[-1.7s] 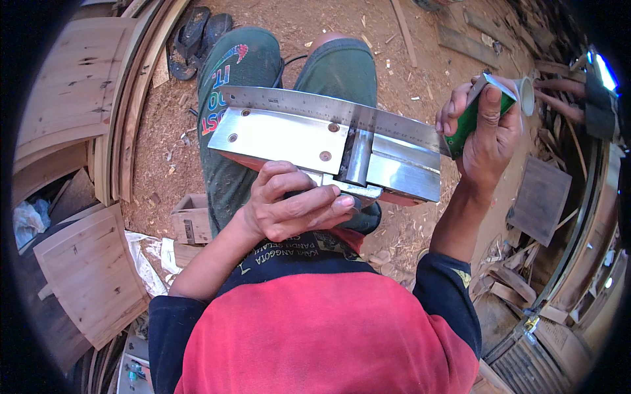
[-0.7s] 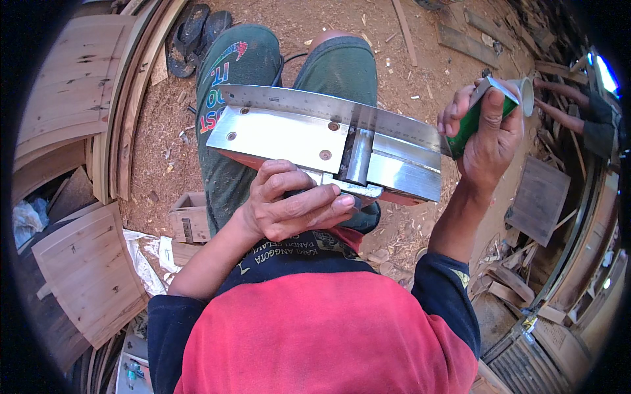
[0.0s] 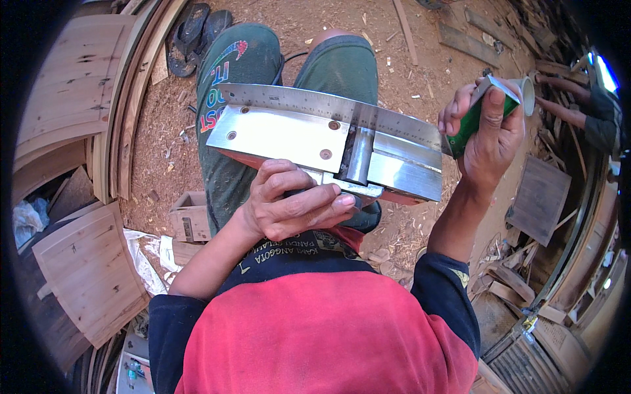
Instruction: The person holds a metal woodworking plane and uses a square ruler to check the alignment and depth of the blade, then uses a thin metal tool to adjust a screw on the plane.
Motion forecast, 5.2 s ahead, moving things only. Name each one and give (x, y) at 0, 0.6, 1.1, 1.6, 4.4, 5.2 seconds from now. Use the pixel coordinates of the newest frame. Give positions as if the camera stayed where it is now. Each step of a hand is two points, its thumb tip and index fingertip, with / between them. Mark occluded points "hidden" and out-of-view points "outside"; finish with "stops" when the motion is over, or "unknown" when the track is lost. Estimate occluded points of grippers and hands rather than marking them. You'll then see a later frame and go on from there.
steel try square with green handle: (370, 115) (371, 115) (372, 116) (371, 117) hidden (377, 101)

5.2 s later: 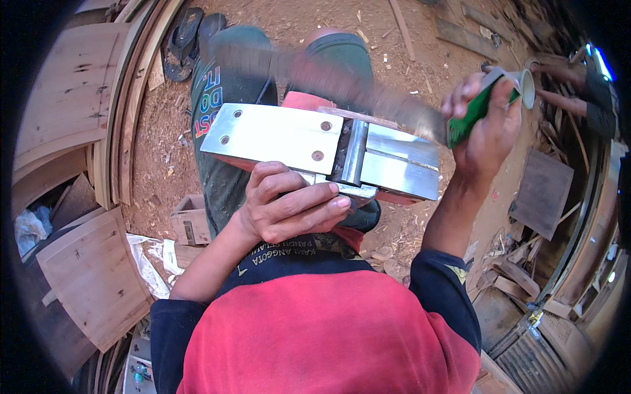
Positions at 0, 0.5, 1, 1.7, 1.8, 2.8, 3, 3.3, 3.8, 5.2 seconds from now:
steel try square with green handle: (367, 98) (379, 109) hidden hidden hidden hidden hidden (369, 109) (347, 97) (503, 55)
left hand: (329, 205)/(346, 204) (331, 206)/(348, 204) (327, 202)/(347, 199) (331, 200)/(353, 199) (331, 200)/(353, 199) (332, 200)/(353, 198) (329, 200)/(347, 198) (329, 207)/(335, 201) (318, 210)/(314, 206) (322, 205)/(324, 199)
right hand: (500, 83)/(478, 71) (387, 99)/(389, 101) (379, 121)/(362, 116) (379, 127)/(353, 120) (379, 127)/(353, 120) (378, 129)/(357, 120) (381, 98)/(360, 79) (391, 87)/(394, 84) (350, 115)/(377, 105) (535, 105)/(527, 97)

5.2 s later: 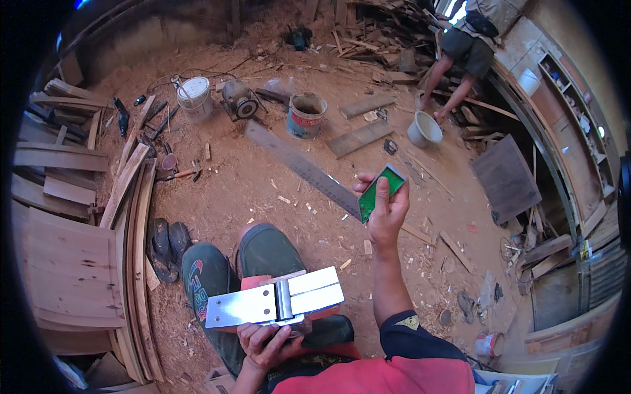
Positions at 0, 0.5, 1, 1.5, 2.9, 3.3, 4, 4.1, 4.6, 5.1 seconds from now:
steel try square with green handle: (325, 184) (260, 274) (263, 285) stops
right hand: (384, 178)/(380, 175) (335, 203)/(329, 203) (321, 220)/(320, 215) (321, 223)/(319, 217) (322, 225)/(321, 220) (322, 226)/(322, 220) (322, 223)/(321, 218) (322, 224)/(323, 220) stops

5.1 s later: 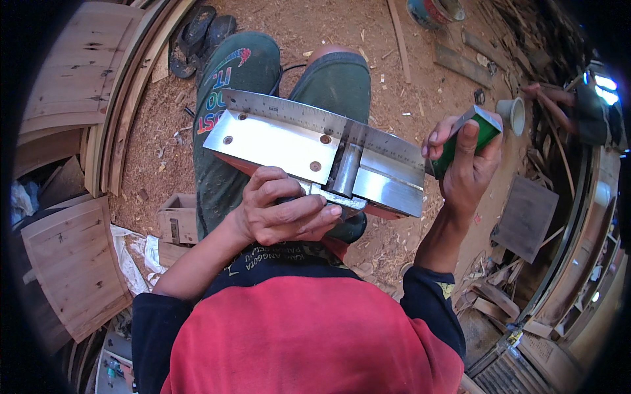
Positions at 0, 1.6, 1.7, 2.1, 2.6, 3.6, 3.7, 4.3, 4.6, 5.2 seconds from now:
right hand: (473, 125)/(466, 117) (475, 123)/(468, 117) (475, 123)/(468, 117) (476, 124)/(468, 113) (476, 124)/(470, 114) (483, 119)/(466, 106) (482, 117)/(466, 105) (481, 114)/(466, 104) (480, 115)/(464, 106) (478, 115)/(461, 106)

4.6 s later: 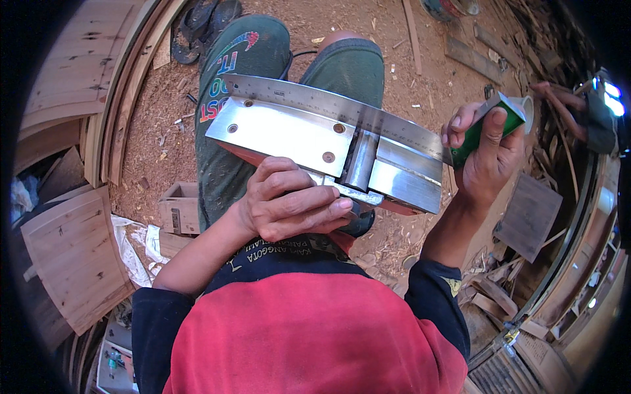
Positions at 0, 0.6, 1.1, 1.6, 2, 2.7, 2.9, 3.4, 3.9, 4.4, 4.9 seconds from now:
right hand: (502, 115)/(486, 103) (501, 114)/(483, 103) (497, 116)/(481, 108) (497, 116)/(483, 109) (497, 117)/(482, 110) (496, 117)/(482, 109) (495, 116)/(481, 106) (497, 118)/(482, 108) (498, 117)/(482, 109) (498, 118)/(482, 109) (521, 132)/(504, 113)

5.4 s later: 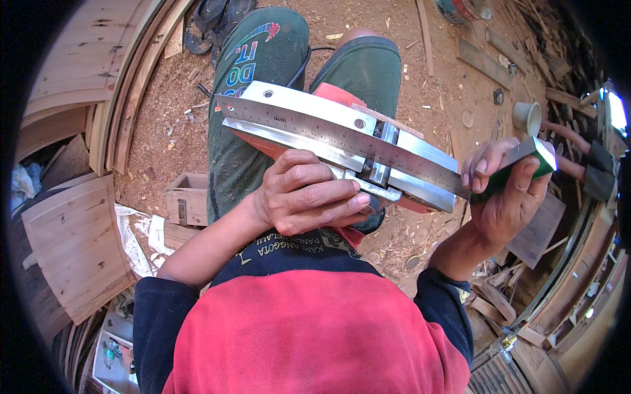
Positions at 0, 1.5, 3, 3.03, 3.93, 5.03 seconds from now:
steel try square with green handle: (380, 151) (376, 161) stops
right hand: (538, 165)/(521, 138) (526, 179)/(511, 154) (521, 183)/(505, 159) (521, 184)/(505, 159) (527, 185)/(516, 159) (523, 179)/(509, 157)

